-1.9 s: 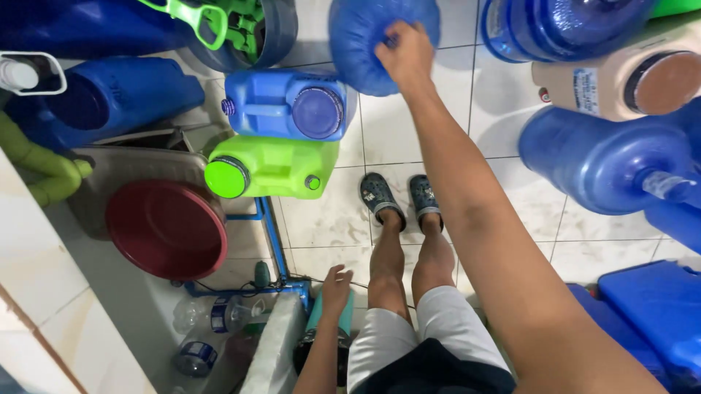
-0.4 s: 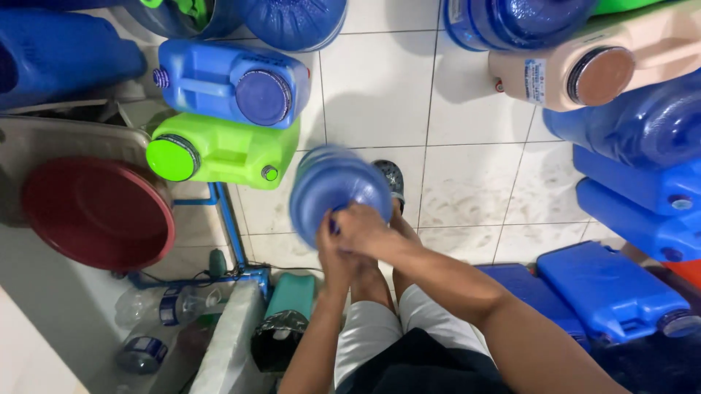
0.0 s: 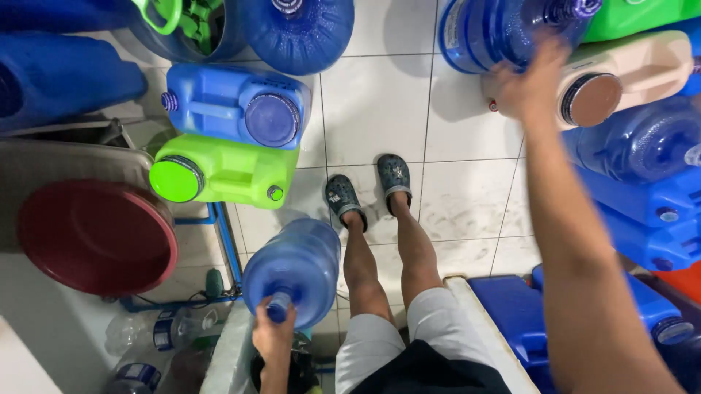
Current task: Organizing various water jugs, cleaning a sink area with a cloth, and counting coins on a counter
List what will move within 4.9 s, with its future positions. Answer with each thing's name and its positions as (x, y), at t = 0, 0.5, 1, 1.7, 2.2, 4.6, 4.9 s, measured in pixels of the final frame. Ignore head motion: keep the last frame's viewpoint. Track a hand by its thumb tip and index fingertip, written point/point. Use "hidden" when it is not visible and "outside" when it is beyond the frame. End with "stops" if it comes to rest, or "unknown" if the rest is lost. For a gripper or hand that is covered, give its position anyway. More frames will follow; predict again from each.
pale blue round water jug: (292, 274) (257, 242) (226, 234) (232, 237) stops
deep blue round jug with purple neck: (509, 33) (498, 37) (357, 128) (347, 135) (349, 113) (322, 218) (322, 218)
dark blue round jug with light blue cap: hidden hidden hidden outside hidden (363, 108) (363, 108)
beige jerrycan with brown lid: (597, 79) (597, 79) (597, 79) (597, 79) (597, 79) (614, 61) (601, 65)
left hand: (291, 304)/(269, 296) (251, 266)/(233, 279) (207, 250)/(205, 269) (342, 195)/(307, 183) (361, 144)/(345, 142) (609, 100)/(585, 69) (598, 105)/(572, 76)
right hand: (494, 70)/(533, 37) (502, 65)/(523, 41) (365, 169)/(358, 146) outside unknown

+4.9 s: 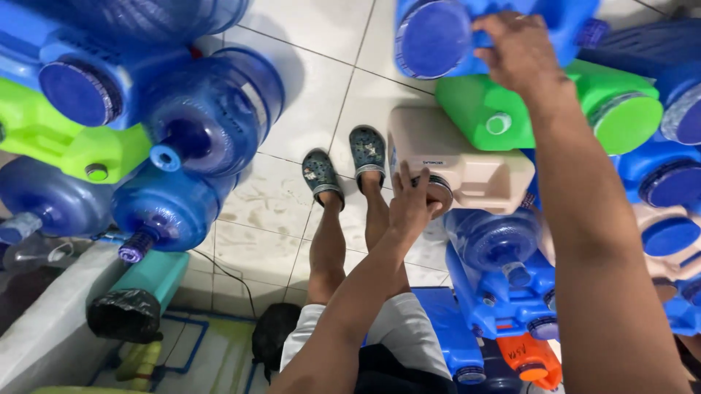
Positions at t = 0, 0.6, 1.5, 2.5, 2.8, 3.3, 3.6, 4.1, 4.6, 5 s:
beige jerrycan with brown lid: (460, 166) (425, 154) (424, 184) (308, 174) (294, 166) (285, 169) (286, 177) (291, 178) (294, 183) (298, 175)
green jerrycan with light green lid: (553, 107) (553, 107) (491, 128) (330, 132) stops
pale blue round water jug: (493, 239) (493, 239) (493, 239) (493, 239) (493, 239) (486, 228) (481, 223) (459, 193) (402, 256) (311, 269)
left hand: (438, 205)/(427, 168) (439, 203)/(422, 169) (418, 205)/(416, 198) (302, 192)/(303, 190) (289, 180)/(290, 181) (284, 197)/(284, 182) (303, 207)/(257, 205) (323, 190)/(288, 198) (308, 206)/(294, 198) (267, 273)/(269, 267)

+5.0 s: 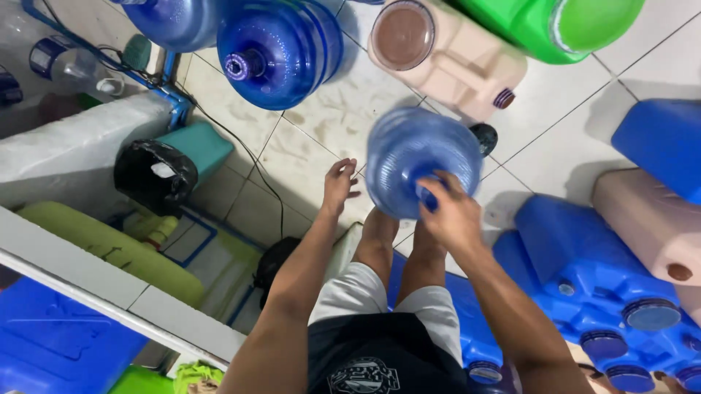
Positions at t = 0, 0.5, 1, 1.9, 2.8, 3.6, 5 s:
pale blue round water jug: (423, 162) (375, 93) stops
blue jerrycan with white spout: hidden hidden hidden hidden outside outside (660, 17)
left hand: (355, 160)/(352, 160) (333, 133)/(311, 126) (386, 188)/(375, 202) (483, 185)/(466, 185) (460, 158)/(450, 161) (507, 125)/(488, 126) (407, 234)/(397, 231)
right hand: (421, 205)/(419, 184) (383, 149)/(397, 110) outside unknown

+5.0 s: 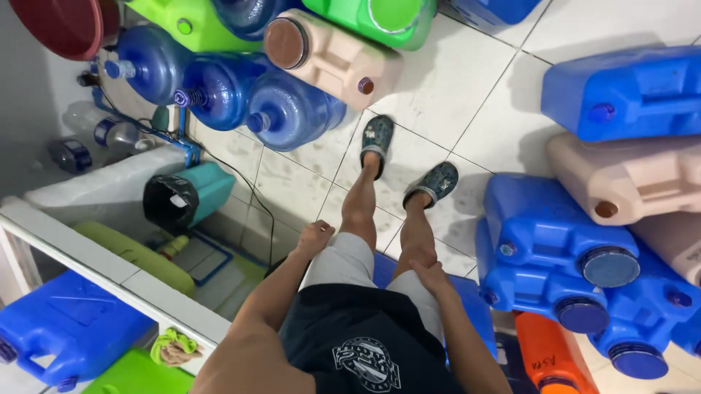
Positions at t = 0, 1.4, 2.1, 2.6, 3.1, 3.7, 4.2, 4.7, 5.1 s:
green jerrycan with light green lid: (372, 20) (395, 5) (436, 23) outside (457, 5) (465, 20) (461, 8) stops
blue jerrycan with white spout: (493, 11) (493, 11) outside outside hidden hidden hidden hidden hidden
blue jerrycan with dark blue lid: (624, 93) (624, 93) (624, 93) (624, 93) (624, 93) (624, 93) (624, 93) (577, 124) (560, 131)
left hand: (333, 225)/(328, 225) (328, 94)/(326, 89) (409, 1)/outside outside (399, 2)/outside (448, 5)/(439, 31) (391, 91)/(394, 102) (366, 160)/(363, 161) (369, 160)/(364, 160)
right hand: (407, 256)/(436, 257) (422, 61)/(422, 11) outside outside unknown

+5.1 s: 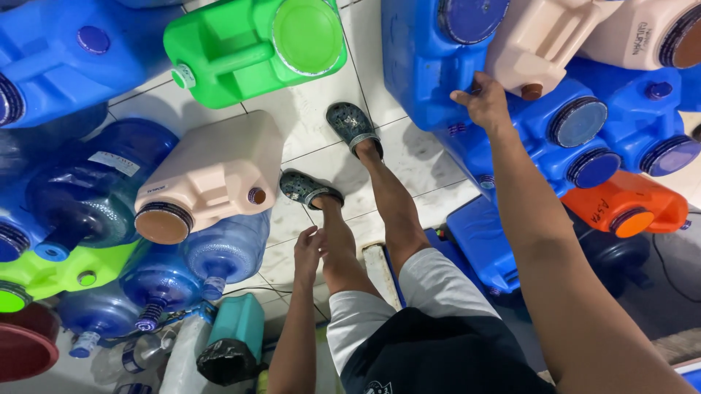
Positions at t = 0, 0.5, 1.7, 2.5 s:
blue jerrycan with dark blue lid: (440, 60) (449, 28) hidden hidden
blue jerrycan with gray-blue lid: (537, 129) (537, 129) (496, 133) (514, 129)
left hand: (321, 230)/(318, 228) (312, 231)/(306, 228) (356, 278)/(340, 270) (354, 275)/(340, 270)
right hand: (450, 92)/(463, 89) (473, 14)/(486, 15) (506, 154)/(518, 160) (506, 146)/(508, 152)

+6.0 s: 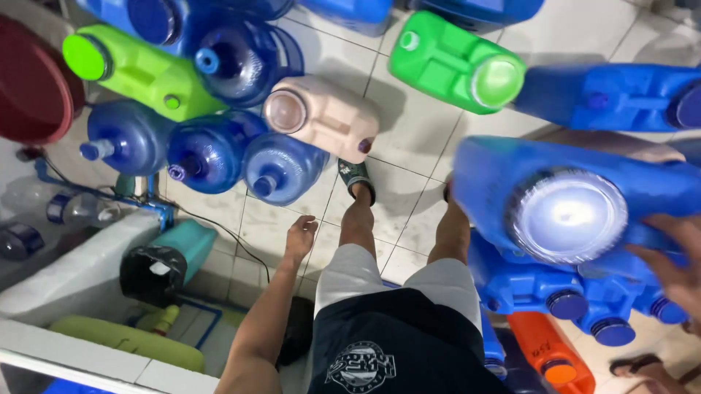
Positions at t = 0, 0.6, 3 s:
blue jerrycan with plastic-sealed blue lid: (575, 202) (287, 40) (288, 44)
left hand: (315, 222)/(314, 218) (301, 243)/(301, 239) (340, 267)/(340, 268)
right hand: (636, 246)/(648, 220) (324, 64)/(331, 39) outside

